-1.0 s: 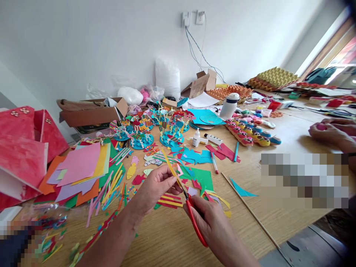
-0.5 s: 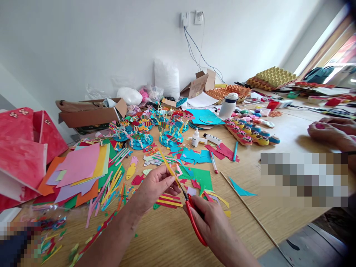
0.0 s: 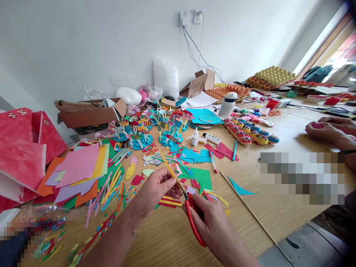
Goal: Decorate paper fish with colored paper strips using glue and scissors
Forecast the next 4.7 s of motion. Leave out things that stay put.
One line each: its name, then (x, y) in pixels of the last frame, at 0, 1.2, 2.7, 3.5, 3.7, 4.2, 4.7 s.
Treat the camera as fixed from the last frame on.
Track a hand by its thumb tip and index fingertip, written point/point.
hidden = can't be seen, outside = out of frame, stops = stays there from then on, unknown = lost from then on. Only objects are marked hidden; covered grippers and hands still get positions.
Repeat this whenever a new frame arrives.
yellow paper strip: (169, 168) (170, 170) (170, 173) (171, 175) stops
left hand: (179, 179)/(181, 180) (179, 180)/(182, 180) (178, 182)/(179, 182) (179, 183)/(179, 185) (178, 184)/(179, 186) (181, 186)/(182, 188) (180, 186)/(181, 188)

